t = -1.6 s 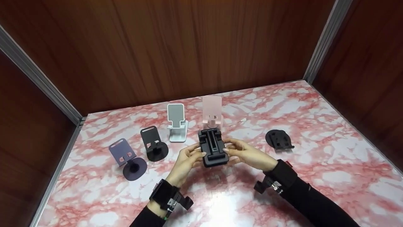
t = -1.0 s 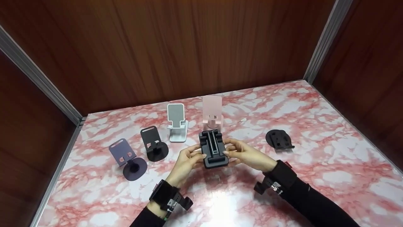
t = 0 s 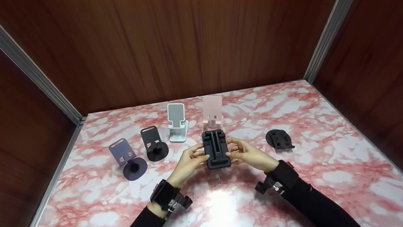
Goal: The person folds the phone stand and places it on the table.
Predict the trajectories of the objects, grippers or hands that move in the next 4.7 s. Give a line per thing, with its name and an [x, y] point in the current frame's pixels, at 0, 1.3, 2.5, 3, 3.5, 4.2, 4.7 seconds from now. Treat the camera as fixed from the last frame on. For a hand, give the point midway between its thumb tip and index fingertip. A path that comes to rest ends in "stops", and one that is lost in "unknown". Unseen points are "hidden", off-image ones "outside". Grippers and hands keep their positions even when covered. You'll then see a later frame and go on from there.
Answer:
black rectangular phone stand: [216, 149] [247, 145] [253, 144] stops
left hand: [211, 148] [202, 146] [203, 149] [203, 150] [203, 150] [201, 144] [203, 134]
right hand: [228, 147] [259, 143] [266, 142] [266, 141] [262, 140] [252, 139] [249, 139]

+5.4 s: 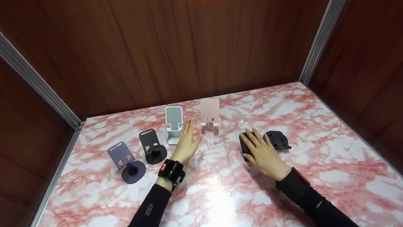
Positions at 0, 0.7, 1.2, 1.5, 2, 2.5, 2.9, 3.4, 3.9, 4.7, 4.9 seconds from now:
pink phone stand: [210, 118] [210, 118] [210, 118] [210, 118] [214, 123] [213, 124] [212, 126] [211, 128] [212, 130] [215, 142] [216, 145]
left hand: [199, 126] [200, 118] [202, 115] [203, 114] [209, 119] [207, 123] [208, 123] [207, 123] [207, 124] [209, 134] [210, 136]

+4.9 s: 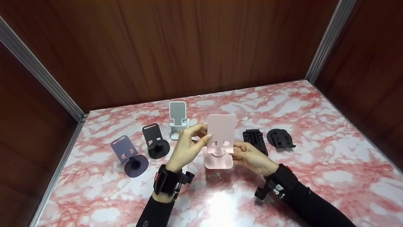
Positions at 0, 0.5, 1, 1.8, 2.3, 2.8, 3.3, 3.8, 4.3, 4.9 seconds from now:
left hand: [215, 132] [215, 133] [215, 133] [216, 136] [216, 139] [219, 141] [218, 137] stops
right hand: [229, 146] [230, 146] [232, 145] [235, 143] [237, 138] [239, 134] stops

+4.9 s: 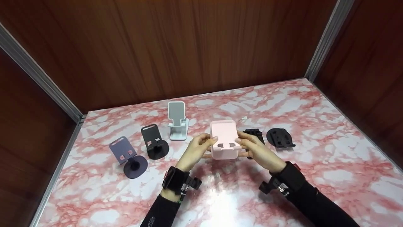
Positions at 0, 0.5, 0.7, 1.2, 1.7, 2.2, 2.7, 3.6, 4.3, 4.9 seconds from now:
right hand: [239, 134] [239, 135] [239, 135] [238, 136] [236, 136] [235, 136] [236, 137] [237, 135] [247, 126] [248, 126]

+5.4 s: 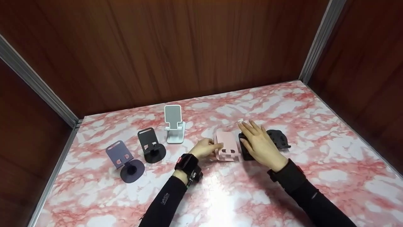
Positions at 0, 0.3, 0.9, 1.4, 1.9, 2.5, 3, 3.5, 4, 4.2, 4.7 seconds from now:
white phone stand with gray pad: [174, 124] [174, 124] [174, 124] [174, 124] [174, 124] [174, 124] [176, 122] [179, 125] [187, 127] [192, 126] [206, 134]
left hand: [223, 144] [222, 143] [218, 140] [212, 136] unknown

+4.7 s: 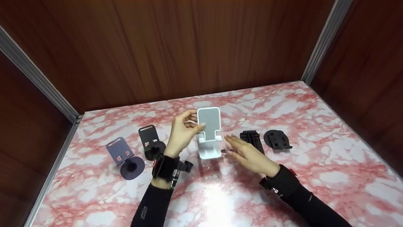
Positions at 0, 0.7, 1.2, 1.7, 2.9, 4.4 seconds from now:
white phone stand with gray pad: [210, 132] [215, 141] [214, 140] [213, 142] [221, 143] [223, 136]
left hand: [206, 117] [212, 124] [210, 124] [209, 125] [214, 135] [217, 132]
right hand: [230, 142] [223, 154] [222, 155] [222, 154] [231, 139] [232, 139]

